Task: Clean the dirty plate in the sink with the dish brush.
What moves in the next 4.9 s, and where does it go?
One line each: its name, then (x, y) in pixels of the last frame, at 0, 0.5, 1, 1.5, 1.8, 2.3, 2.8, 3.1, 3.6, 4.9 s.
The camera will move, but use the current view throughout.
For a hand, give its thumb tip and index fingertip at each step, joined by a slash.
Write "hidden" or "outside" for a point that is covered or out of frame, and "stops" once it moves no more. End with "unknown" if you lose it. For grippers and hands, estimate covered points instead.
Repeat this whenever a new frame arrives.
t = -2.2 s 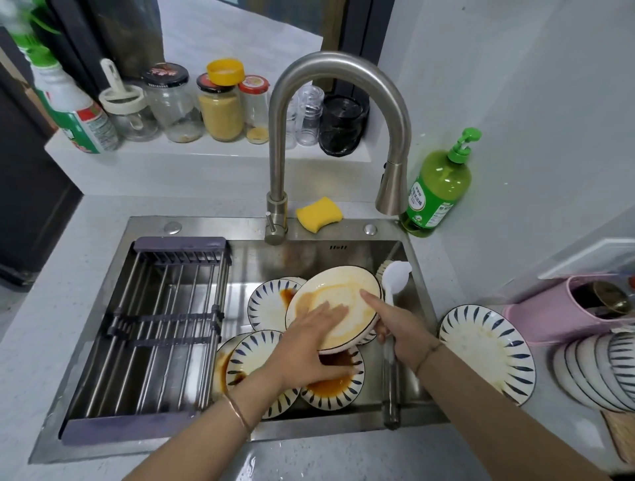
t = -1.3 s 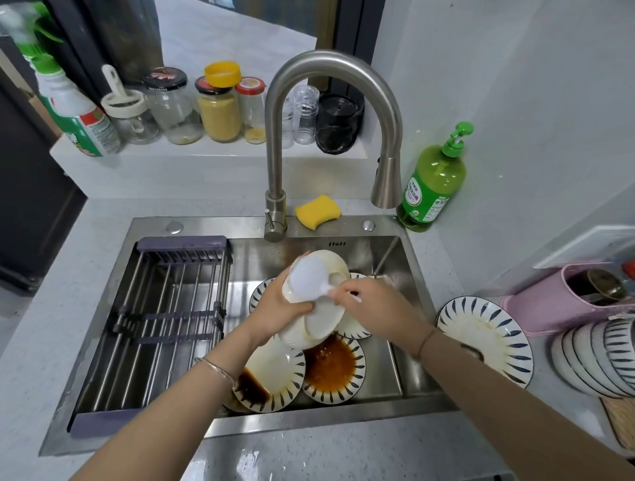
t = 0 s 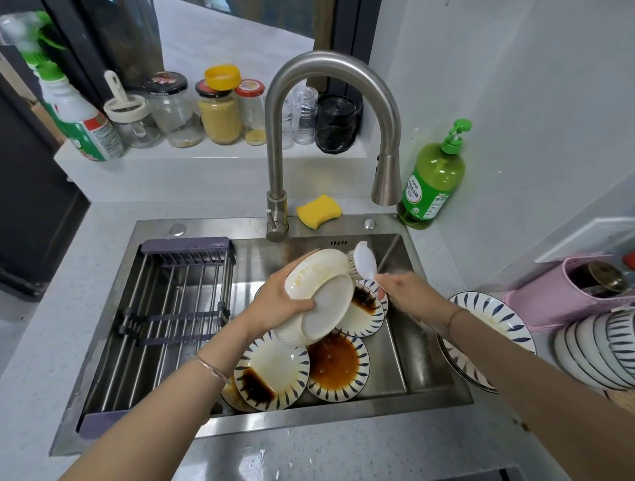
white dish brush with grey handle: (407, 312) (420, 323) (397, 334) (412, 282) (417, 281) (397, 288) (398, 279) (397, 280) (407, 311) (394, 334)
cream plate with thin dark rim: (316, 297) (323, 291) (327, 282) (337, 287) (330, 278) (318, 273) (313, 271) (313, 274) (305, 270) (301, 256)
left hand: (315, 307)/(321, 251) (319, 296)/(320, 245) (316, 287)/(305, 263) (325, 285)/(320, 253) (322, 283)/(316, 257) (315, 279)/(313, 251) (316, 277)/(312, 250) (312, 278)/(309, 249) (299, 267)/(291, 242) (288, 255)/(288, 254)
right hand: (376, 272)/(380, 299) (387, 274)/(381, 301) (369, 279)/(364, 288) (362, 281)/(368, 253) (382, 248)/(373, 249) (348, 259)/(345, 264) (356, 249)/(360, 263) (354, 248)/(354, 266) (379, 278)/(375, 299) (368, 290)/(363, 308)

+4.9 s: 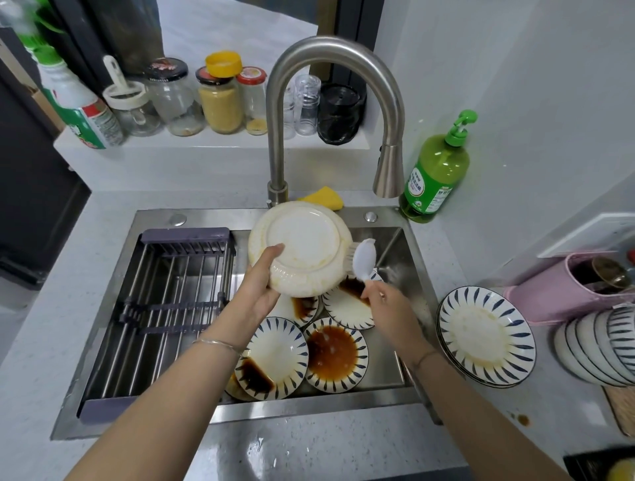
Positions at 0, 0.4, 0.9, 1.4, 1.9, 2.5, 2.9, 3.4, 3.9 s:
white dish brush with grey handle: (393, 327) (387, 325) (408, 303) (425, 300) (408, 311) (403, 278) (403, 280) (417, 310) (425, 333)
cream plate with thin dark rim: (301, 248) (302, 241) (308, 256) (319, 273) (324, 272) (331, 274) (334, 278) (338, 271) (345, 276)
left hand: (288, 247)/(288, 245) (292, 242)/(293, 240) (289, 241)/(291, 242) (290, 253)/(298, 253) (291, 253)/(301, 254) (298, 254)/(310, 253) (302, 256)/(314, 254) (297, 250)/(315, 249) (287, 252)/(325, 264)
right hand: (367, 282)/(362, 300) (364, 288)/(360, 298) (381, 275)/(383, 290) (363, 268)/(372, 281) (346, 280)/(352, 290) (354, 248)/(361, 258) (353, 251)/(360, 261) (380, 250)/(382, 270) (408, 251)/(389, 275)

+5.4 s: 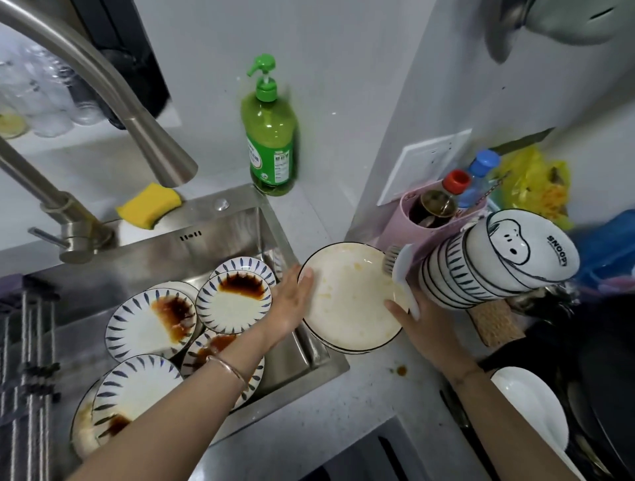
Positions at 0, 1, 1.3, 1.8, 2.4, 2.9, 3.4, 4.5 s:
white dish brush with grey handle: (416, 312) (417, 310) (342, 311) (261, 306) (263, 304) (259, 295) (249, 313) (226, 306)
blue-striped plate: (234, 301) (234, 301) (234, 301) (234, 303) (235, 301) (218, 313) (154, 323) (150, 308)
left hand: (309, 271)/(301, 263) (308, 271)/(299, 268) (237, 283)/(239, 286) (206, 309)/(202, 316) (207, 321)/(208, 312) (165, 321)/(183, 320) (118, 296)/(130, 290) (72, 312)/(103, 301)
right hand: (384, 300)/(390, 275) (383, 300)/(397, 282) (299, 279)/(308, 269) (220, 277)/(220, 277) (232, 276)/(230, 275) (225, 265)/(229, 264) (206, 283)/(209, 285) (157, 318)/(184, 327)

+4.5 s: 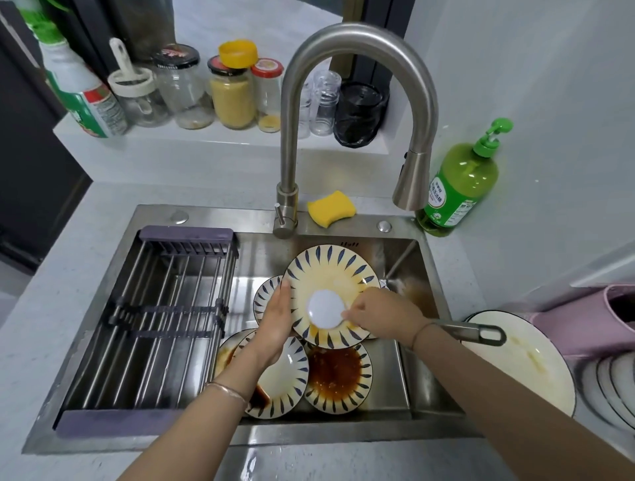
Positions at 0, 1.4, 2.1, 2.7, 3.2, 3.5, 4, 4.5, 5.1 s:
white dish brush with grey handle: (407, 323) (415, 337) (371, 341) (368, 328) (373, 339) (378, 345) (412, 345) (406, 354) (437, 342)
blue-striped plate: (331, 297) (341, 310) (358, 306) (348, 300) (344, 299) (338, 297) (333, 301) (335, 303) (332, 308)
left hand: (285, 277)/(303, 277) (291, 285)/(312, 293) (302, 291)/(328, 299) (290, 283)/(321, 292) (291, 282)/(316, 295) (285, 278)/(312, 293) (281, 276)/(308, 281) stops
right hand: (342, 309)/(363, 326) (347, 323)/(364, 334) (333, 301)/(337, 326) (327, 291)/(333, 316) (322, 309)/(331, 335) (322, 318)/(332, 343) (340, 334)/(359, 359) (336, 334)/(354, 361) (363, 336)/(385, 356)

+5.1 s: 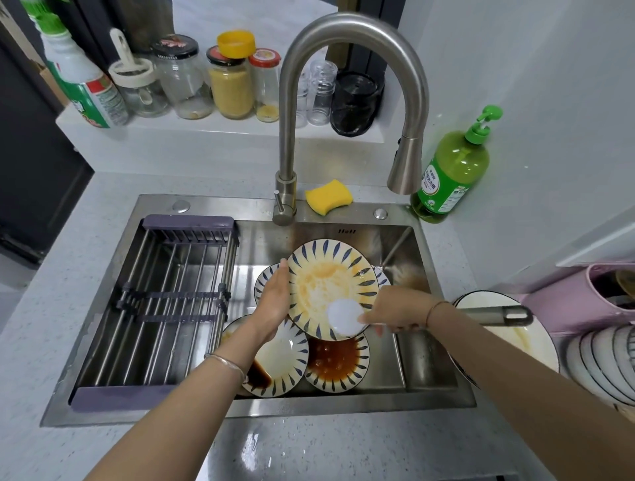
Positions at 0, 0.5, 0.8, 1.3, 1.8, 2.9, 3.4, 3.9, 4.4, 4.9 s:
white dish brush with grey handle: (429, 317) (407, 294) (407, 300) (404, 319) (406, 312) (392, 319) (404, 289) (396, 343) (403, 337) (404, 310)
blue-striped plate: (330, 290) (352, 307) (349, 309) (338, 298) (344, 302) (330, 280) (326, 296) (330, 299) (331, 280) (323, 286)
left hand: (282, 257)/(307, 266) (303, 270)/(326, 286) (299, 268)/(323, 283) (289, 263)/(314, 272) (291, 269)/(315, 280) (276, 261)/(304, 272) (276, 262)/(302, 274) (292, 267)/(287, 255) (320, 318)/(353, 282) (326, 293)/(326, 246)
right hand: (360, 314)/(381, 332) (347, 271)/(369, 289) (351, 271)/(370, 292) (336, 300)/(354, 319) (345, 285)/(358, 303) (325, 308)/(345, 328) (363, 256)/(377, 273) (362, 280)/(372, 297) (369, 265)/(362, 288) (373, 260)/(363, 282)

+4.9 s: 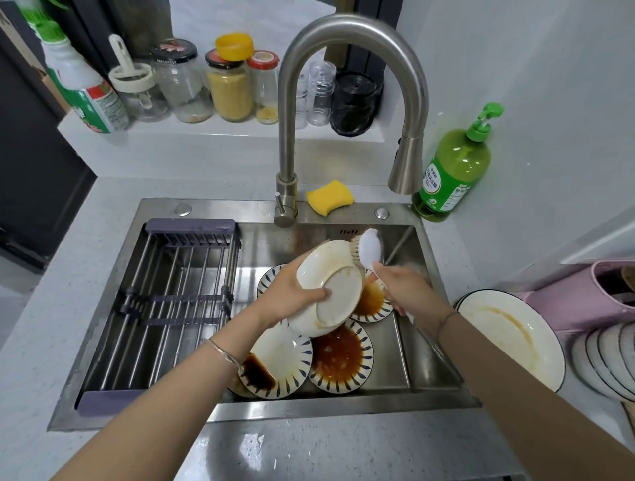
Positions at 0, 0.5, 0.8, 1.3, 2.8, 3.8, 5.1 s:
white dish brush with grey handle: (407, 310) (390, 304) (392, 291) (399, 297) (401, 315) (403, 294) (409, 328)
blue-striped plate: (325, 288) (320, 287) (319, 287) (316, 285) (333, 269) (317, 276) (309, 270)
left hand: (329, 294)/(328, 247) (323, 294)/(322, 257) (325, 298)/(326, 260) (318, 291)/(324, 243) (319, 269)/(305, 245) (327, 278)/(321, 247) (303, 260)/(292, 237)
right hand: (375, 261)/(366, 283) (335, 273)/(336, 291) (346, 262)/(344, 283) (359, 255)/(354, 278) (365, 274)/(369, 267) (356, 258)/(346, 267) (373, 285)/(363, 298)

